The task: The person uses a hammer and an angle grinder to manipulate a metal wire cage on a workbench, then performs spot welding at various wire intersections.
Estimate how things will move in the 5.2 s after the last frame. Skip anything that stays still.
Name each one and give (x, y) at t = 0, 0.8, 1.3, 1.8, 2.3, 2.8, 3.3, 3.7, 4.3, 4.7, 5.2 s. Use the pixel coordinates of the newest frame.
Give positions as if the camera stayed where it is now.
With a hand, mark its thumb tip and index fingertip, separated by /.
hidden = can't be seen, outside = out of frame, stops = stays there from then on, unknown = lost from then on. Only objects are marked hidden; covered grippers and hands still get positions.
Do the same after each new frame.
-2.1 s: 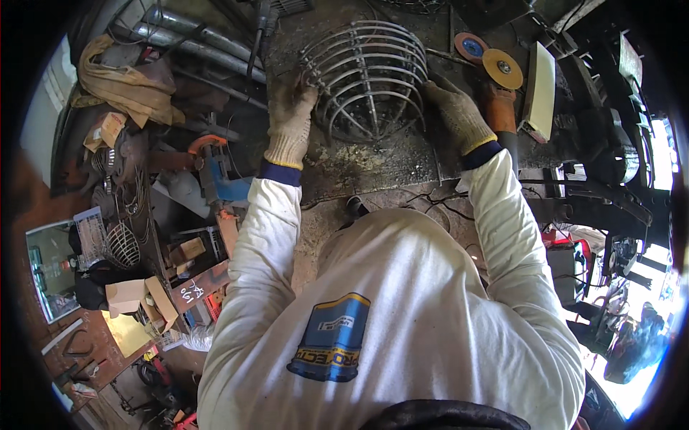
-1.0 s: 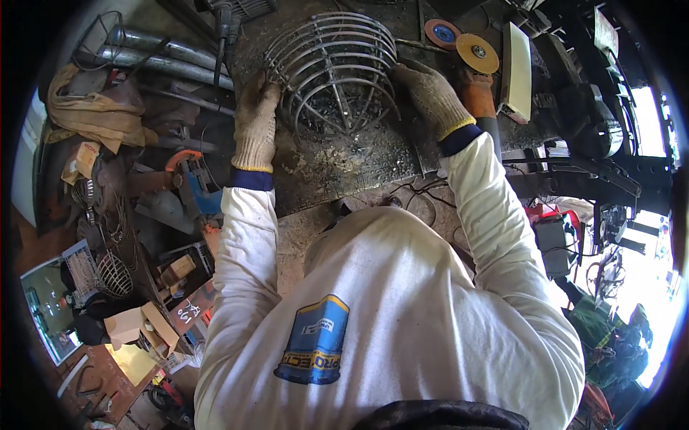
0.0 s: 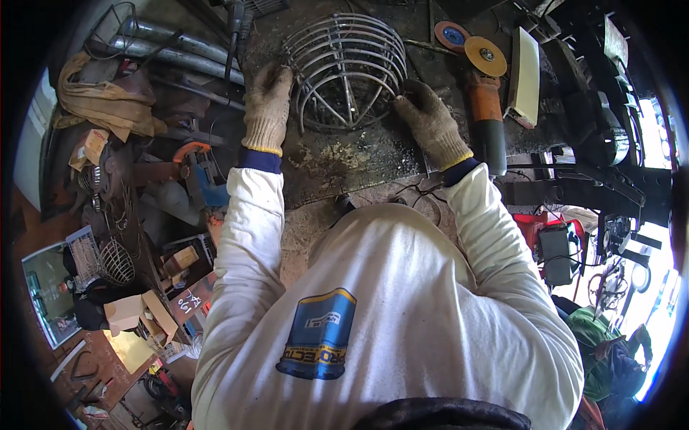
curved metal wire piece: hidden hidden hidden hidden hidden hidden hidden hidden outside (425, 105) (357, 103)
left hand: (286, 69)/(278, 63) (250, 108)/(249, 100) (336, 176)/(331, 162) (332, 198)/(332, 187) (325, 220)/(320, 210) (327, 213)/(324, 204) (323, 214)/(320, 204) (347, 196)/(345, 187) (361, 184)/(355, 172) (407, 151)/(400, 142) (328, 145)/(336, 145)
right hand: (397, 101)/(405, 87) (463, 120)/(469, 105) (449, 165)/(454, 144) (514, 66)/(514, 57) (481, 56)/(473, 46) (485, 60)/(477, 50) (507, 61)/(508, 53) (502, 59)/(502, 51) (548, 7)/outside (456, 98)/(434, 84) (398, 144)/(389, 139)

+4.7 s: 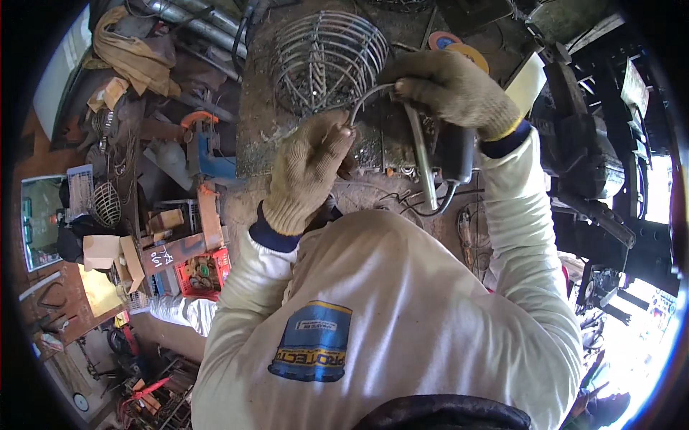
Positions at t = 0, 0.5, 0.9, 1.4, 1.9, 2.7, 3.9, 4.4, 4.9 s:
curved metal wire piece: (371, 92) (324, 91) (333, 78) stops
left hand: (345, 132)/(347, 126) (290, 125)/(301, 127) (295, 121)/(296, 114) (292, 118)/(289, 114) (290, 118)/(296, 111) (291, 117)/(295, 118) stops
right hand: (403, 87)/(386, 75) (354, 133)/(351, 130) (355, 120)/(357, 118) (356, 120)/(353, 123) stops

